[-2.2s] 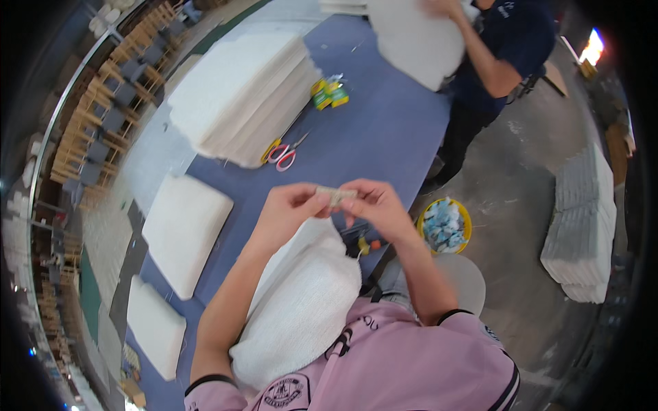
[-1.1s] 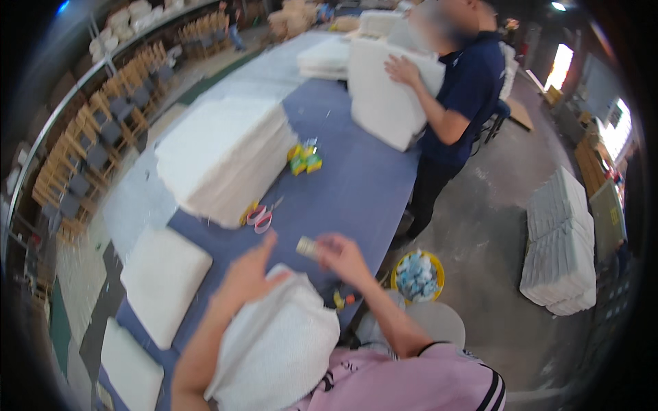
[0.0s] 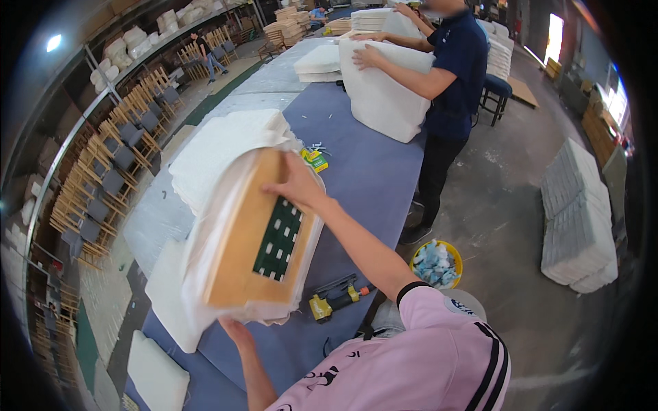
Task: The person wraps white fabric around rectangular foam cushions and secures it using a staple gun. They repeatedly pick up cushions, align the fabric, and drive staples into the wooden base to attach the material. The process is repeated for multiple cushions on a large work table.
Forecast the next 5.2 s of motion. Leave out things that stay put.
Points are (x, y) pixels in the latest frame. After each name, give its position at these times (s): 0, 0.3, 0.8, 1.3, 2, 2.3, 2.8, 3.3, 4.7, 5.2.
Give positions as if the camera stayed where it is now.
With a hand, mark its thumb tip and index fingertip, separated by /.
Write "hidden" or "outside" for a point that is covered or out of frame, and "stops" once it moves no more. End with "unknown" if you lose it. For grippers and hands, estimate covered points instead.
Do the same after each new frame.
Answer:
white fabric-covered cushion with wooden base: (255, 236) (244, 240) (224, 279) (234, 298) (196, 280) (205, 259) (244, 222) (270, 218) (237, 275) (243, 274)
small beige rectangular tag: (360, 235) (360, 235) (360, 235) (360, 235) (360, 235) (360, 235) (360, 235) (360, 244) (257, 271) (264, 270)
left hand: (227, 312)/(223, 301) (286, 254)/(218, 233) (305, 281)/(242, 261) (328, 293)/(269, 270) (253, 305)/(229, 261) (204, 230)/(213, 218) (234, 263)/(211, 241) (236, 267)/(200, 255) (299, 269)/(219, 250) (299, 272)/(219, 251)
right hand: (262, 189)/(282, 149) (308, 185)/(319, 154) (267, 319)/(266, 311) (293, 291)/(320, 296) (268, 270)/(284, 281) (233, 252)/(250, 265) (247, 267)/(257, 278) (359, 257)/(358, 243) (269, 269)/(248, 257) (273, 269)/(250, 258)

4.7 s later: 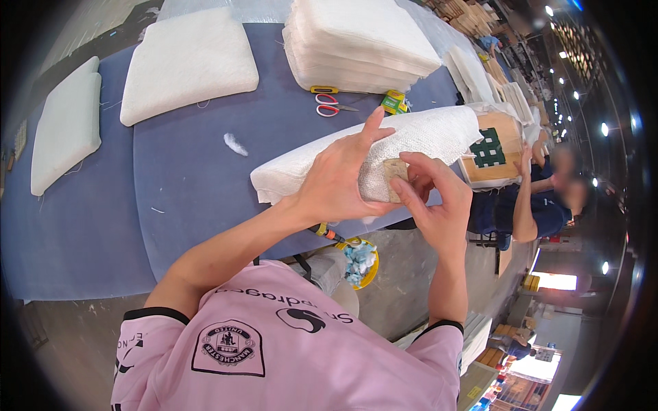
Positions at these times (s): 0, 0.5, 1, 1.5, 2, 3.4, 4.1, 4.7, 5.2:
white fabric-covered cushion with wooden base: (375, 154) (372, 155) (373, 153) (381, 121) (379, 113) (375, 115) (277, 107) (248, 86) (288, 140)
small beige rectangular tag: (396, 178) (393, 180) (388, 175) (338, 202) (344, 184) stops
yellow and black staple gun: (327, 232) (327, 232) (327, 232) (327, 232) (295, 210) (335, 177) (314, 200) stops
left hand: (390, 202)/(379, 105) (390, 205)/(379, 106) (387, 202)/(378, 104) (363, 131)/(361, 74) (337, 95)/(335, 47) (309, 75)/(314, 21) (88, 106)/(113, 76) (148, 177)/(142, 163) (415, 161)/(432, 110)
right hand: (393, 183)/(401, 155) (392, 186)/(398, 156) (387, 184)/(392, 154) (341, 200)/(343, 186) (287, 219)/(294, 201) (321, 187)/(329, 164) (328, 151)/(333, 146) (351, 79)/(400, 38) (225, 119)/(238, 55)

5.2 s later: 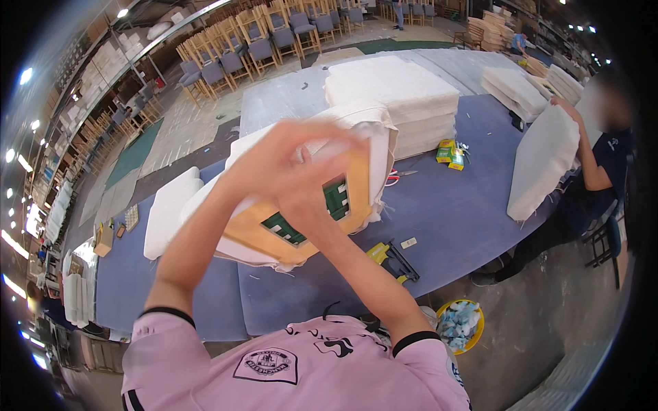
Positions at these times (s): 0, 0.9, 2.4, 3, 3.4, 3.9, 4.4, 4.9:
white fabric-covered cushion with wooden base: (293, 195) (319, 196) (322, 191) (322, 198) (326, 197) (330, 193) (347, 197) (345, 193)
yellow and black staple gun: (389, 260) (389, 260) (389, 260) (401, 220) (403, 181) (402, 196) (394, 218) (380, 209)
left hand: (332, 176)/(349, 142) (371, 182)/(378, 127) (375, 148)/(393, 123) (376, 150)/(392, 115) (366, 149)/(401, 121) (354, 166)/(384, 114) (417, 129)/(399, 112) (402, 130)/(393, 111)
right hand: (273, 195)/(264, 159) (383, 150)/(383, 176) (370, 178)/(362, 187) (390, 231)/(396, 221) (387, 185)/(390, 179) (388, 201)/(393, 195) (372, 234)/(387, 215) (363, 230)/(385, 200)

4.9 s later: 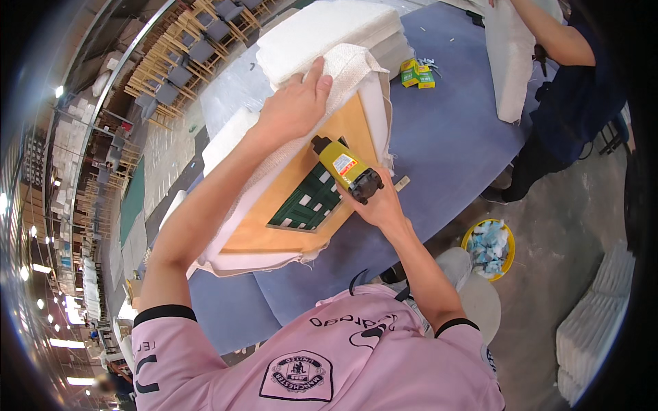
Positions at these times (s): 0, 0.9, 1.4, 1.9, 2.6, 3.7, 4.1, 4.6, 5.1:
yellow and black staple gun: (347, 170) (368, 130) (356, 143) (323, 192) (345, 160) (319, 191) (331, 172) (315, 187) (300, 215)
left hand: (327, 78)/(314, 62) (320, 119)/(330, 67) (312, 128)/(327, 67) (289, 95)/(293, 80) (299, 135)/(308, 88) (287, 133)/(285, 100) (281, 152)/(292, 104) (274, 163)/(290, 103) (247, 136)/(254, 123)
right hand: (338, 199)/(347, 159) (352, 150)/(356, 131) (340, 165)/(347, 142) (324, 214)/(321, 175) (329, 186)/(349, 149) (315, 214)/(328, 177) (316, 197)/(335, 162) (308, 211)/(322, 170) (301, 234)/(295, 201)

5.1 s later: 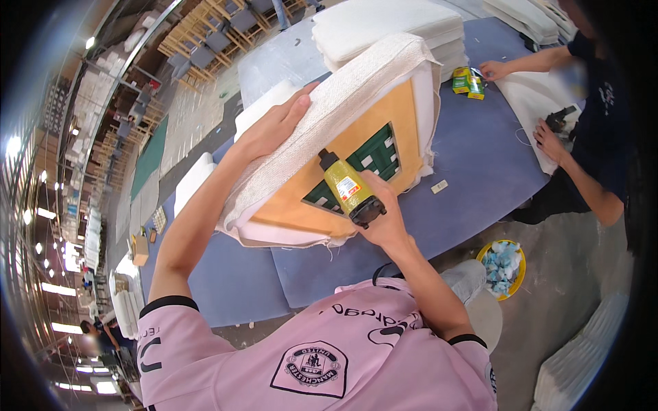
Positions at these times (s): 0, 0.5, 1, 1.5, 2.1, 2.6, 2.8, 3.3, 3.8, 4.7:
white fabric-covered cushion with wooden base: (334, 149) (333, 151) (338, 149) (318, 155) (324, 153) (331, 153) (327, 153) (322, 151) (322, 156) (333, 149)
yellow and black staple gun: (351, 190) (374, 159) (349, 178) (336, 213) (345, 193) (348, 173) (340, 185) (328, 220) (324, 215) (315, 211)
left hand: (309, 95)/(314, 86) (320, 130)/(332, 89) (308, 143)/(334, 89) (302, 113)/(295, 95) (310, 137)/(304, 102) (297, 159)/(307, 105) (296, 163)/(307, 104) (274, 130)/(273, 120) (293, 156)/(281, 120) (279, 181)/(288, 119)
right hand: (345, 211)/(347, 175) (346, 186)/(368, 154) (336, 208)/(345, 165) (331, 230)/(334, 206) (336, 215)/(353, 184) (333, 205)/(350, 166) (329, 214)/(344, 172) (324, 240)/(322, 214) (324, 235)/(322, 201) (314, 231)/(319, 202)

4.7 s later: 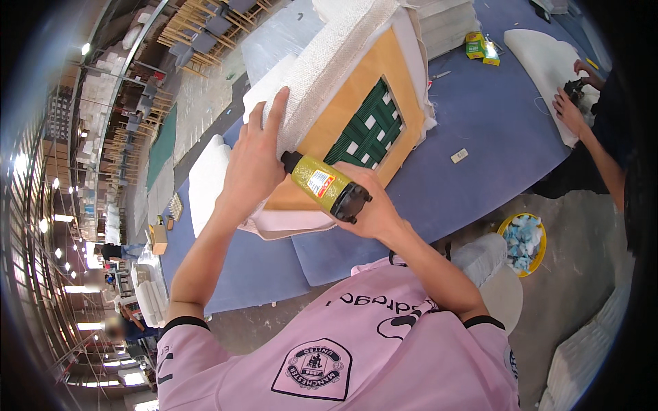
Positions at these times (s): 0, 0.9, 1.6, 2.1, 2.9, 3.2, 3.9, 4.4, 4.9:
white fabric-covered cushion with wooden base: (339, 118) (332, 134) (335, 127) (319, 132) (328, 126) (328, 124) (335, 135) (324, 119) (422, 157)
yellow and black staple gun: (325, 186) (337, 193) (316, 210) (329, 212) (316, 223) (312, 226) (410, 169) (437, 171) (457, 210)
left hand: (284, 156)/(286, 89) (277, 155)/(271, 116) (272, 181)/(270, 115) (250, 155)/(251, 127) (264, 198)/(259, 135) (266, 199)/(263, 133) (252, 217)/(262, 179) (234, 164)/(246, 138) (411, 137)/(402, 80)
right hand: (325, 208)/(328, 176) (329, 212)/(331, 189) (316, 232)/(309, 194) (325, 227)/(314, 196) (311, 240)/(301, 204) (311, 245)/(297, 207) (426, 179)/(423, 157) (445, 185)/(448, 164) (520, 45)/(498, 36)

